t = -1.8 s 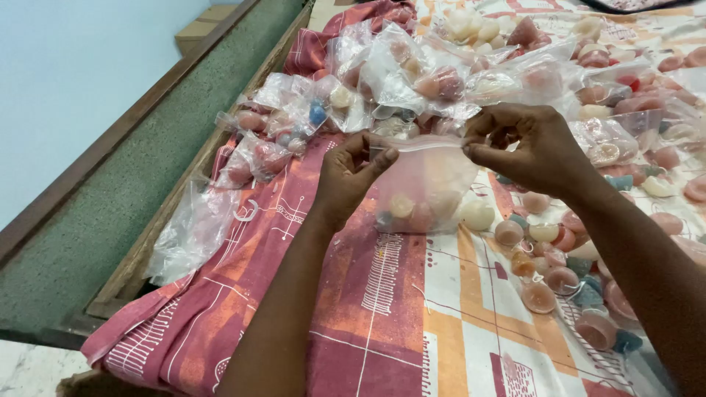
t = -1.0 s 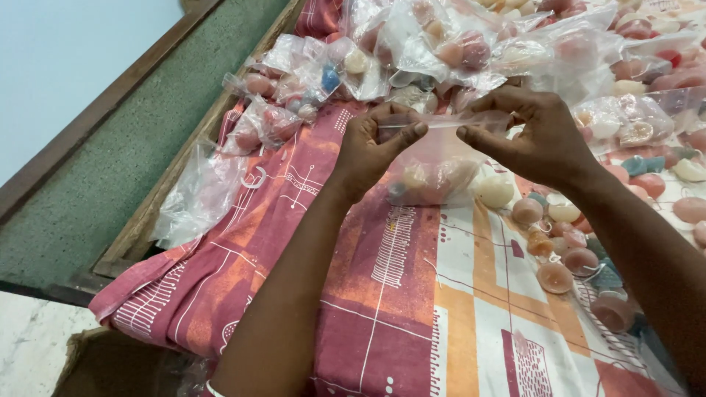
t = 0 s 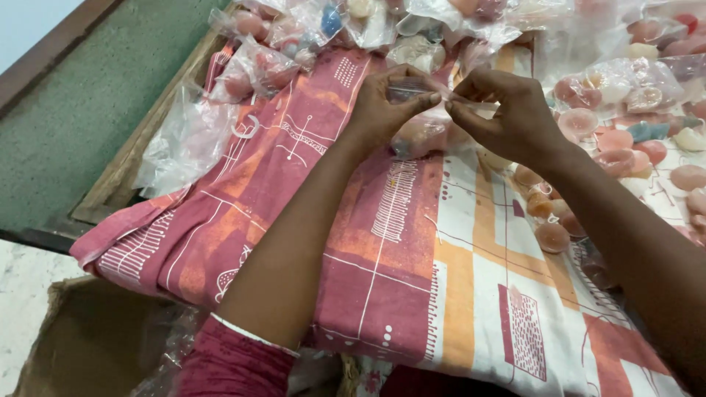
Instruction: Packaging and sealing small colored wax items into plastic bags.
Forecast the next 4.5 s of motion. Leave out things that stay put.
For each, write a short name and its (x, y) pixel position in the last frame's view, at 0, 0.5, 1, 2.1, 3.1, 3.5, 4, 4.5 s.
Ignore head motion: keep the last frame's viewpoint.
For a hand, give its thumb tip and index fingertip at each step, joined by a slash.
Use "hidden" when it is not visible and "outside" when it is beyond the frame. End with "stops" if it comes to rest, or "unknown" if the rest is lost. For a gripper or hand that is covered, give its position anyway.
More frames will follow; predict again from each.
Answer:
zip bag of mixed-color wax pieces: (421, 126) (396, 113) (382, 120) (383, 116) (171, 333) hidden hidden hidden
left hand: (439, 100)/(434, 92) (381, 66)/(376, 43) (395, 92)/(384, 71) (390, 85)/(383, 81) (149, 291)/(157, 267) (405, 192)/(406, 168) (546, 119)/(538, 102) (566, 124)/(557, 114)
right hand: (451, 108)/(460, 97) (418, 59)/(421, 62) (414, 84)/(412, 92) (402, 86)/(401, 94) (210, 294)/(187, 275) (482, 107)/(481, 82) (621, 117)/(641, 99) (582, 128)/(584, 112)

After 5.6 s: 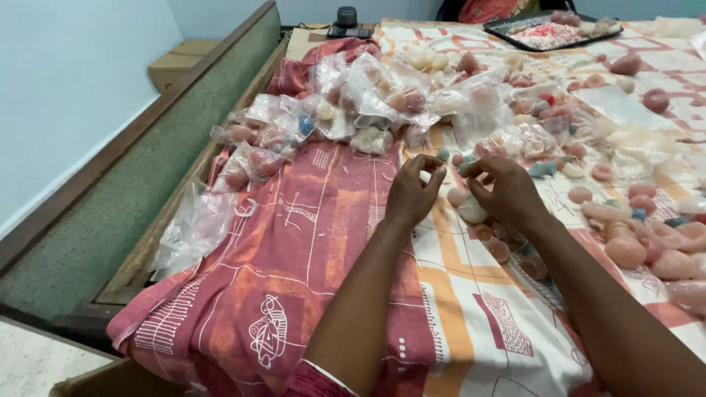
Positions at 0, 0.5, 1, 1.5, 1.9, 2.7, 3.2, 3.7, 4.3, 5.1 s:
bag of wax pieces with a bright blue piece: (304, 126) (304, 126) (304, 126) (304, 126) (304, 126) (274, 145) (271, 139) (277, 133) (270, 130) (261, 123)
left hand: (447, 169)/(439, 162) (346, 151)/(341, 146) (329, 154)/(317, 150) (318, 149)/(306, 146) (312, 149)/(299, 147) (316, 151)/(299, 135) (309, 148)/(301, 135) (313, 149)/(306, 132) (308, 143)/(283, 122) (251, 129)/(222, 130)
right hand: (467, 182)/(468, 159) (359, 131)/(369, 66) (377, 126)/(373, 96) (355, 117)/(349, 80) (336, 129)/(331, 90) (400, 101)/(415, 81) (398, 112)/(390, 120) (361, 105)/(372, 72) (315, 96)/(317, 98) (270, 105)/(283, 97)

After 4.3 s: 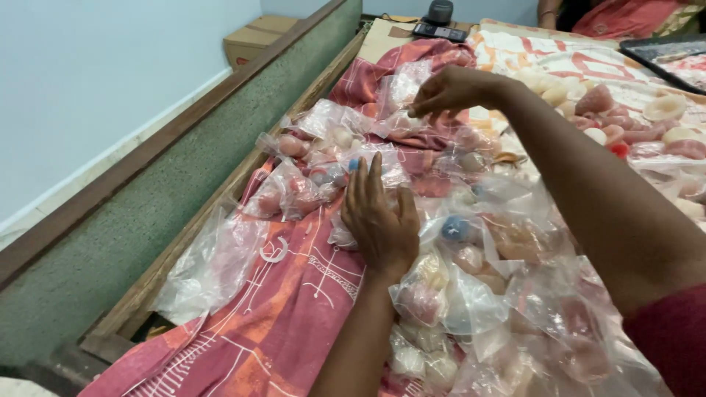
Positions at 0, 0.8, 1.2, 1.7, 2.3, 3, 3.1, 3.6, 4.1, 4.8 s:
pink and orange patterned bedsheet: (303, 314) (303, 314) (303, 314) (303, 314) (303, 314) (303, 314) (295, 287) (284, 294) (303, 300) (285, 318)
bag of wax pieces with a bright blue piece: (360, 168) (354, 165) (354, 165) (376, 173) (450, 181) (434, 171) stops
bag of pink and red wax pieces: (285, 193) (285, 193) (281, 191) (316, 183) (413, 149) hidden hidden hidden hidden hidden
bag of peach and cream wax pieces: (311, 138) (311, 138) (304, 136) (310, 136) (310, 136) (302, 134) (307, 133) (322, 146) (413, 164) hidden
left hand: (403, 188)/(376, 154) (335, 164)/(298, 153) (310, 166)/(277, 168) (277, 171)/(281, 177) (397, 176)/(413, 156) (278, 196)/(254, 185) (291, 196)/(265, 199) (228, 183)/(238, 185) (230, 182)/(241, 173) (184, 128)/(187, 126)
right hand: (417, 115)/(415, 115) (356, 117)/(372, 106) (313, 147)/(320, 111) (337, 157)/(343, 127) (466, 166)/(459, 155) (289, 160)/(298, 120) (293, 159)/(299, 130) (317, 173)/(322, 149) (452, 182)/(428, 153) (453, 252)/(426, 221)

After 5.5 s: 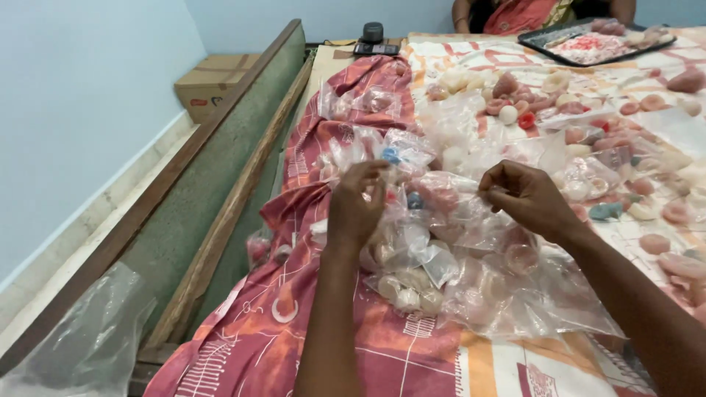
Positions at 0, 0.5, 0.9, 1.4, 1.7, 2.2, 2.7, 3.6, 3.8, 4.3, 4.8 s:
small zip bag of pink wax pieces: (443, 198) (467, 204) (476, 198) (470, 207) (470, 210) (461, 208) (463, 203) (472, 215) stops
pink and orange patterned bedsheet: (298, 309) (298, 309) (298, 309) (333, 314) (332, 319) (315, 307) (339, 305) stops
left hand: (381, 185)/(386, 165) (361, 179)/(361, 166) (314, 177)/(314, 167) (287, 264)/(276, 262) (270, 264)/(266, 264) (215, 210)/(208, 209) (426, 229)/(417, 160) (462, 183)/(456, 182) (453, 177)/(447, 180) (447, 178)/(443, 175) (453, 179)/(450, 178)
right hand: (487, 194)/(484, 190) (516, 182)/(511, 177) (527, 180)/(524, 175) (517, 193)/(513, 188) (518, 199)/(513, 194) (507, 196)/(503, 191) (513, 188)/(510, 173) (496, 187)/(489, 186) (508, 178)/(498, 180) (515, 178)/(511, 177) (505, 180)/(506, 178)

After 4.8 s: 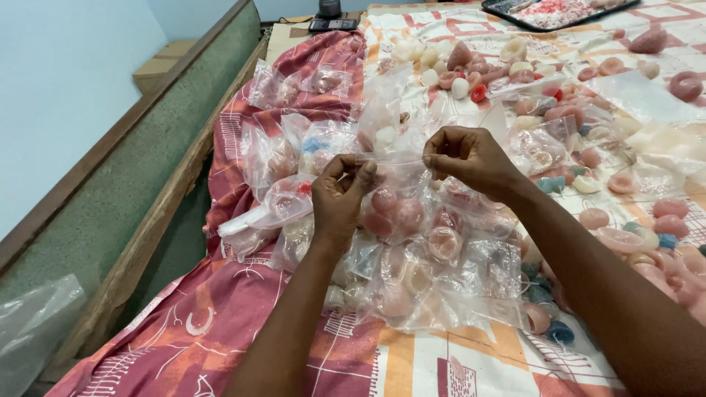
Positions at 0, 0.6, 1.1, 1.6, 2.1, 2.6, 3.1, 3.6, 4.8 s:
small zip bag of pink wax pieces: (395, 202) (392, 199) (393, 199) (396, 202) (387, 199) (332, 234) outside (300, 362) (323, 339)
large bag of cream and pink wax pieces: (414, 289) (414, 289) (414, 289) (414, 289) (414, 289) (414, 289) (419, 282) (425, 276) (433, 232)
left hand: (370, 166)/(369, 165) (376, 166)/(377, 166) (386, 168)/(384, 166) (392, 173)/(390, 170) (363, 162)/(373, 155) (295, 213)/(305, 198) outside (316, 396)/(292, 357) (417, 215)/(411, 196)
right hand: (428, 161)/(429, 159) (418, 166)/(420, 162) (407, 168)/(408, 165) (403, 170)/(402, 165) (404, 171)/(402, 162) (363, 206)/(354, 196) (338, 372)/(312, 353) (419, 274)/(365, 273) (458, 168)/(449, 166)

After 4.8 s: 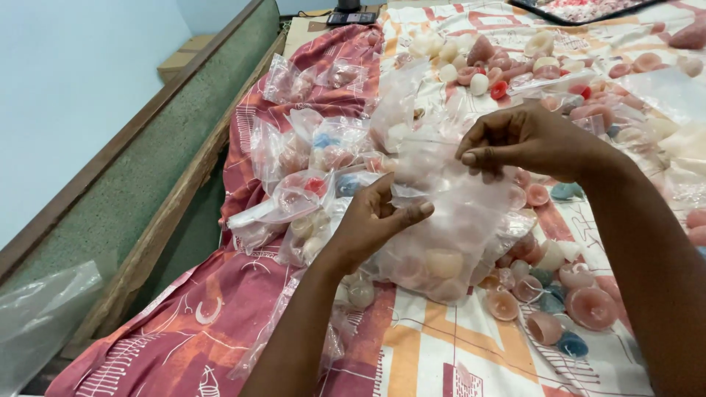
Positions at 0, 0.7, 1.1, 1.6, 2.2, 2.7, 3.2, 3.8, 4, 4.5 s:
small zip bag of pink wax pieces: (331, 331) (331, 331) (331, 331) (331, 331) (331, 331) (331, 331) (331, 331) (287, 352) (236, 386) outside
large bag of cream and pink wax pieces: (443, 226) (429, 229) (416, 224) (408, 222) (412, 227) (412, 229) (411, 235) (404, 253) (392, 260) outside
left hand: (427, 208)/(422, 189) (404, 193)/(397, 167) (372, 168)/(369, 162) (353, 171)/(365, 175) (378, 188)/(378, 179) (377, 192)/(384, 190) (387, 195)/(379, 178) (296, 317)/(298, 283) (239, 354)/(236, 332) outside
right hand: (473, 160)/(463, 158) (427, 188)/(418, 142) (442, 167)/(433, 159) (459, 147)/(444, 160) (445, 180)/(433, 176) (425, 190)/(413, 179) (408, 203)/(408, 194) (405, 222)/(400, 218) (371, 247)/(370, 247) outside

